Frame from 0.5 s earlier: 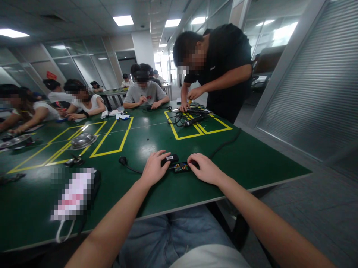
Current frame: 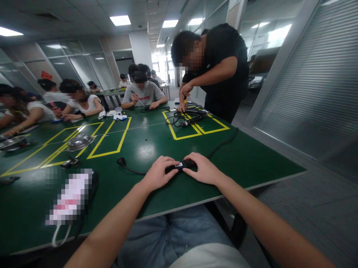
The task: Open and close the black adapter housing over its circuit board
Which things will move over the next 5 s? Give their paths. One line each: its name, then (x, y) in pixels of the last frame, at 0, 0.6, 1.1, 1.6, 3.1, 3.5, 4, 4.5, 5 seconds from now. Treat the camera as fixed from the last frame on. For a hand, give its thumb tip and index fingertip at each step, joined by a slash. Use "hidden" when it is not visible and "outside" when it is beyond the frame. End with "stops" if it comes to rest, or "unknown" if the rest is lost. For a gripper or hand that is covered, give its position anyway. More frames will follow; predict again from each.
black adapter cover with white label: (180, 165) (180, 165) (171, 159) (173, 158) (173, 158) (173, 158) (174, 157) (181, 166) (181, 165)
left hand: (177, 171)/(181, 165) (178, 172)/(181, 166) (167, 162)/(168, 162) (170, 170)/(170, 171) (171, 168)/(171, 171) (170, 168)/(171, 170) (168, 161)/(171, 156) (174, 171)/(179, 166) (190, 182)/(195, 173)
right hand: (184, 169)/(184, 163) (184, 169)/(184, 164) (189, 168)/(188, 166) (189, 166)/(188, 167) (191, 164)/(190, 167) (190, 164)/(190, 168) (190, 163)/(186, 162) (190, 172)/(182, 158) (181, 187)/(176, 176)

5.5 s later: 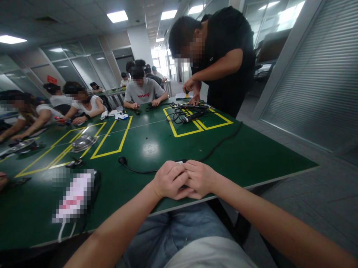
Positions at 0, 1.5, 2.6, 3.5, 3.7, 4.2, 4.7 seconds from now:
black adapter cover with white label: (180, 162) (178, 159) (175, 160) (170, 156) stops
left hand: (190, 190)/(189, 178) (174, 162)/(175, 159) (170, 163)/(170, 162) (173, 169)/(171, 169) (172, 168)/(171, 168) (170, 164)/(170, 166) (170, 159)/(172, 154)
right hand: (181, 190)/(178, 185) (182, 168)/(180, 154) (182, 169)/(185, 163) (184, 170)/(184, 163) (184, 166)/(184, 161) (189, 160)/(186, 160) (193, 161)/(186, 155)

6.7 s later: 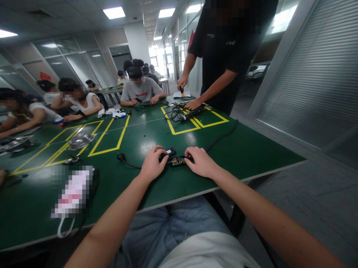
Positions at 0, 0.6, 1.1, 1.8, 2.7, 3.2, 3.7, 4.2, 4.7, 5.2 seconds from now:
black adapter cover with white label: (169, 152) (170, 152) (170, 152) (178, 159) (169, 153) (171, 153) (171, 153) (171, 153) (170, 156) (169, 154)
left hand: (166, 157)/(166, 157) (170, 162)/(168, 164) (169, 161)/(168, 164) (174, 163)/(177, 157) (165, 156)/(165, 154) (170, 163)/(169, 165) (169, 160)/(168, 163) (169, 162)/(169, 164) (167, 157)/(170, 152) (168, 159)/(169, 153)
right hand: (185, 159)/(185, 159) (184, 160)/(186, 160) (186, 157)/(186, 159) (183, 161)/(182, 152) (183, 160)/(184, 156) (187, 160)/(186, 160) (187, 156)/(186, 159) (188, 158)/(185, 156) (185, 157)/(179, 153) (185, 159)/(178, 153)

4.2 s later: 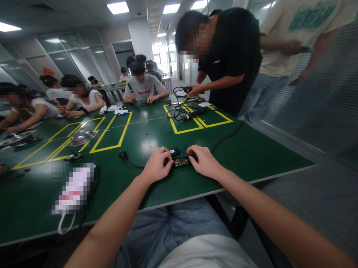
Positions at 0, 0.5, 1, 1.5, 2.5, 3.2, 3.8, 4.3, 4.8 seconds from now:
black adapter cover with white label: (173, 152) (171, 155) (171, 154) (180, 157) (178, 160) (169, 154) (169, 154) (169, 154) (178, 159)
left hand: (171, 161)/(171, 163) (168, 156)/(172, 151) (169, 159)/(170, 152) (174, 165)/(181, 158) (174, 165)/(178, 159) (166, 166)/(166, 167) (164, 164)/(165, 168) (162, 159)/(166, 155) (172, 164)/(174, 155)
right hand: (190, 158)/(187, 155) (187, 157)/(181, 153) (187, 159)/(180, 153) (192, 164)/(182, 153) (185, 168)/(181, 160) (184, 162)/(183, 162) (184, 157)/(185, 160) (184, 159)/(186, 161) (183, 165)/(176, 151)

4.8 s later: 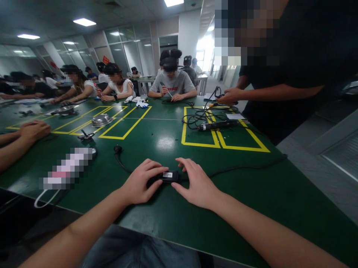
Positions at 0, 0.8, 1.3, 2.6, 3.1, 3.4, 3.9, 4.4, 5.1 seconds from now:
black adapter cover with white label: (168, 176) (168, 176) (168, 176) (167, 176) (169, 177) (169, 177) (163, 165) stops
left hand: (160, 178)/(168, 168) (162, 181)/(168, 172) (162, 181)/(168, 172) (161, 183)/(167, 173) (161, 183)/(168, 173) (163, 181)/(168, 172) (158, 167)/(159, 163) (158, 180)/(157, 180) (154, 166)/(163, 161)
right hand: (175, 183)/(174, 164) (172, 183)/(172, 175) (172, 183)/(173, 175) (169, 199)/(164, 171) unknown

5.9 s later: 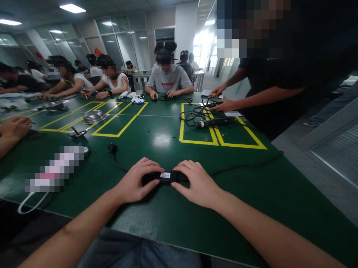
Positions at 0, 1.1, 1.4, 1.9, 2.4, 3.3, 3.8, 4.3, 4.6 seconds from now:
black adapter cover with white label: (166, 176) (161, 164) (163, 164) (163, 164) (164, 164) (167, 177) (167, 175) (162, 165) (163, 165)
left hand: (159, 180)/(165, 173) (155, 167)/(156, 161) (156, 174)/(156, 176) (155, 175)/(154, 180) (157, 168)/(166, 164) (161, 180)/(166, 175) (161, 177)/(165, 174) (155, 169)/(158, 166) (155, 178)/(153, 181)
right hand: (173, 184)/(172, 175) (176, 180)/(176, 170) (178, 179)/(178, 179) (178, 177)/(179, 179) (180, 175)/(181, 180) (174, 183)/(173, 177) (174, 183)/(173, 175) (178, 180)/(178, 180) (178, 180)/(177, 179)

